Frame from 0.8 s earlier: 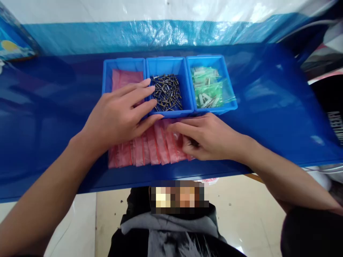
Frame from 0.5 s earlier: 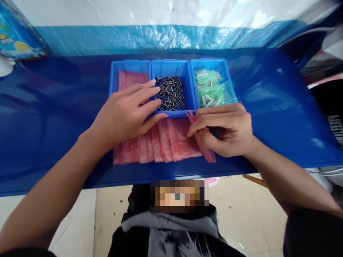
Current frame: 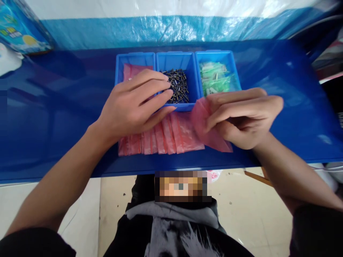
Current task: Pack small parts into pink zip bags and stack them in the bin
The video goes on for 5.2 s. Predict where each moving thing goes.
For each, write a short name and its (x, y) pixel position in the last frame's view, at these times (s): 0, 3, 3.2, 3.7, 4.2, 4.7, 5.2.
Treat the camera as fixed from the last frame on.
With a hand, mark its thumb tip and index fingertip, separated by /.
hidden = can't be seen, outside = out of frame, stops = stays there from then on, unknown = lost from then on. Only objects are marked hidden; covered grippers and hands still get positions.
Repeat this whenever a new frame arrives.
pink zip bag with small parts: (208, 127) (188, 64) (188, 80) (162, 104) (186, 100) (164, 82) (184, 100)
left hand: (172, 110)/(175, 100) (136, 64)/(151, 74) (138, 70)/(134, 88) (115, 55)/(129, 86) (169, 108)/(176, 87) (163, 93)/(165, 94) (163, 104)/(182, 92)
right hand: (213, 115)/(211, 136) (217, 89)/(222, 67) (222, 96)/(232, 84) (194, 137)/(192, 132) (203, 110)/(195, 82) (203, 102)/(192, 63) (203, 101)/(193, 100)

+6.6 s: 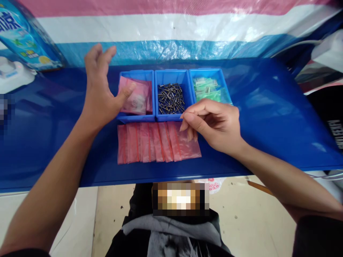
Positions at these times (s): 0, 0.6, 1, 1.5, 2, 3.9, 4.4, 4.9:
pink zip bag with small parts: (184, 141) (184, 141) (184, 141) (184, 141) (183, 143) (181, 91) (173, 83) (170, 96)
left hand: (139, 99)/(120, 51) (146, 112)/(141, 94) (147, 112)/(144, 98) (146, 106)/(142, 103) (147, 108)/(149, 103) (146, 118)/(146, 69) (147, 95)/(137, 84) (155, 116)/(144, 106)
right hand: (185, 119)/(186, 124) (182, 123)/(183, 129) (175, 141)/(176, 141) (174, 156)/(155, 140) (173, 158)/(161, 143) (224, 98)/(212, 90) (200, 107)/(211, 81) (205, 116)/(198, 87)

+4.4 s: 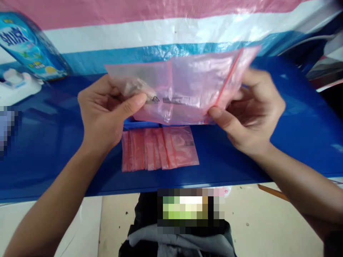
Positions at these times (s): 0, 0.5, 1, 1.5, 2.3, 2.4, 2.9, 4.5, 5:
pink zip bag with small parts: (180, 89) (177, 101) (177, 108) (173, 116) (167, 96) (170, 95) (174, 96) (187, 123) (182, 157)
left hand: (151, 102)/(140, 90) (159, 122)/(148, 113) (158, 122)/(171, 105) (155, 128)/(165, 112) (135, 111)/(137, 86) (131, 105)/(134, 79) (72, 81)/(106, 59) unknown
right hand: (208, 112)/(220, 84) (214, 122)/(205, 91) (194, 115)/(186, 110) (192, 114)/(184, 110) (210, 116)/(202, 99) (207, 119)/(205, 98) (212, 117)/(207, 99) (197, 132)/(194, 110) (187, 141)/(180, 125)

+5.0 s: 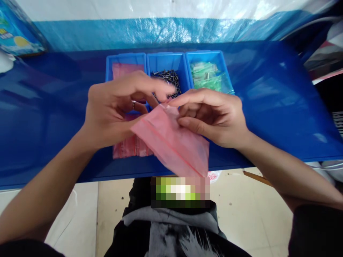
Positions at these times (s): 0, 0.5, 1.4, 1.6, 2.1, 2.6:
pink zip bag with small parts: (173, 139) (179, 75) (162, 80) (124, 50) (122, 76) (130, 82)
left hand: (163, 120)/(171, 84) (151, 90)/(152, 81) (152, 104)/(133, 44) (120, 52)/(96, 20) (120, 63)/(113, 41) (137, 96)/(135, 71)
right hand: (180, 126)/(172, 106) (182, 119)/(181, 100) (211, 108)/(197, 79) (196, 119)/(189, 86) (196, 117)/(182, 102) (173, 148)/(158, 135)

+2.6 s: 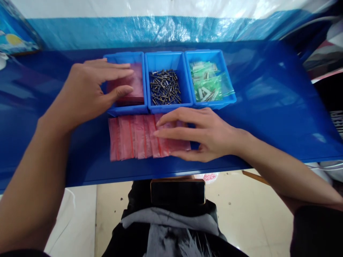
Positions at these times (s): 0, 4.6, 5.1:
pink zip bag with small parts: (128, 82) (115, 68) (115, 68)
pink zip bag with small parts: (173, 138) (157, 86) (107, 42)
left hand: (135, 96)/(133, 70) (157, 89)/(141, 107) (109, 47)/(98, 35)
right hand: (172, 150)/(156, 137) (192, 116)/(181, 96) (189, 117)/(185, 76)

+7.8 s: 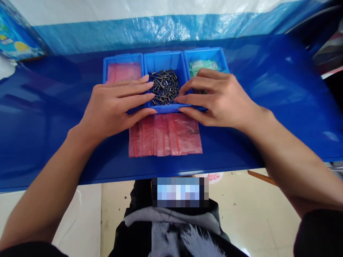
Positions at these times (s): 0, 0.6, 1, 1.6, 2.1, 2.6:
left hand: (152, 112)/(158, 98) (152, 112)/(159, 98) (152, 114)/(158, 98) (154, 116)/(156, 99) (151, 114)/(159, 99) (169, 130)/(179, 82)
right hand: (181, 109)/(176, 104) (188, 108)/(179, 106) (175, 141)/(171, 131) (169, 140)/(164, 126) (182, 137)/(169, 134) (200, 124)/(189, 134)

